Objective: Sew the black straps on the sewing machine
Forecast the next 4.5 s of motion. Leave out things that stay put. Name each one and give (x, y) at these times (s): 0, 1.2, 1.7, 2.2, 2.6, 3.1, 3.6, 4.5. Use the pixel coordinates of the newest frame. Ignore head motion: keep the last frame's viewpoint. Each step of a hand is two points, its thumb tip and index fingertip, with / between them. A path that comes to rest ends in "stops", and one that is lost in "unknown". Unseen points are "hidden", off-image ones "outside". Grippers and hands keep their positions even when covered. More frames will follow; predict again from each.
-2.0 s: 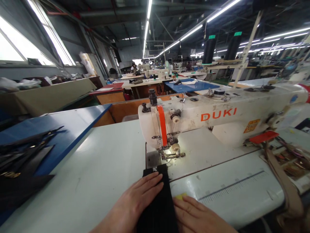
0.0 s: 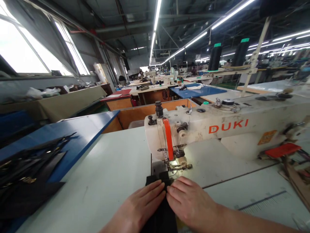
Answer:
black fabric strap piece: (161, 212) (159, 204) (159, 204) (160, 207) (161, 208) (158, 216) (157, 222) (162, 225)
right hand: (169, 202)/(169, 201) (171, 212)/(175, 212) (171, 212)/(177, 212) (173, 216)/(177, 213) (172, 214)/(177, 214) (171, 194)/(170, 197) (168, 196)/(166, 192) (168, 197)/(168, 192)

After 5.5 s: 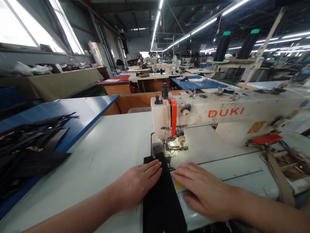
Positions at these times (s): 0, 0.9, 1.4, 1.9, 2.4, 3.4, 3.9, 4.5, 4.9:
black fabric strap piece: (161, 192) (160, 186) (160, 185) (158, 186) (158, 176) (160, 171) (162, 177) (162, 179) (162, 180)
left hand: (151, 180)/(164, 172) (152, 181)/(167, 170) (152, 182)/(168, 169) (148, 190)/(165, 171) (156, 172)/(165, 164) (154, 166)/(168, 158) (157, 218)/(174, 207) (139, 215)/(173, 209) (143, 210)/(172, 210)
right hand: (185, 199)/(171, 181) (168, 200)/(158, 192) (168, 196)/(164, 190) (163, 175)/(162, 173) (166, 168)/(164, 166) (169, 161)/(166, 160) (194, 212)/(180, 211) (194, 227)/(180, 227) (191, 221)/(179, 220)

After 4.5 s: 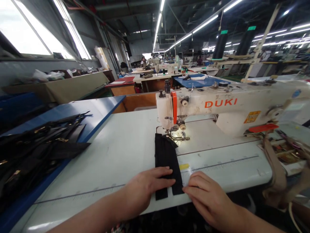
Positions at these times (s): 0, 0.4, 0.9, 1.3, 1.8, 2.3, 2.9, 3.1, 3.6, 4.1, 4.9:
left hand: (148, 187)/(176, 183) (152, 183)/(175, 183) (162, 189)/(176, 183) (171, 192)/(175, 183) (171, 192)/(175, 182) (170, 194)/(176, 184) (164, 146)/(174, 140) (167, 145)/(172, 149) (149, 126)/(148, 128) (174, 193)/(179, 179) (173, 195)/(181, 187)
right hand: (193, 194)/(182, 194) (191, 190)/(181, 190) (194, 192)/(181, 190) (194, 195)/(182, 193) (194, 195)/(182, 192) (191, 187)/(179, 183) (182, 185)/(177, 184) (183, 186)/(177, 184) (187, 189)/(179, 186) (187, 189)/(182, 191) (192, 182)/(183, 185)

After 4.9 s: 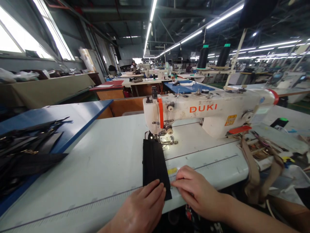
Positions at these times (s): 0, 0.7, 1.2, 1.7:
black fabric strap piece: (155, 166) (154, 167) (153, 162) (152, 150)
left hand: (160, 204)/(169, 194) (158, 196)/(164, 193) unknown
right hand: (180, 188)/(171, 191) (170, 192)/(168, 194) (168, 188)/(170, 192) (168, 172)/(165, 172)

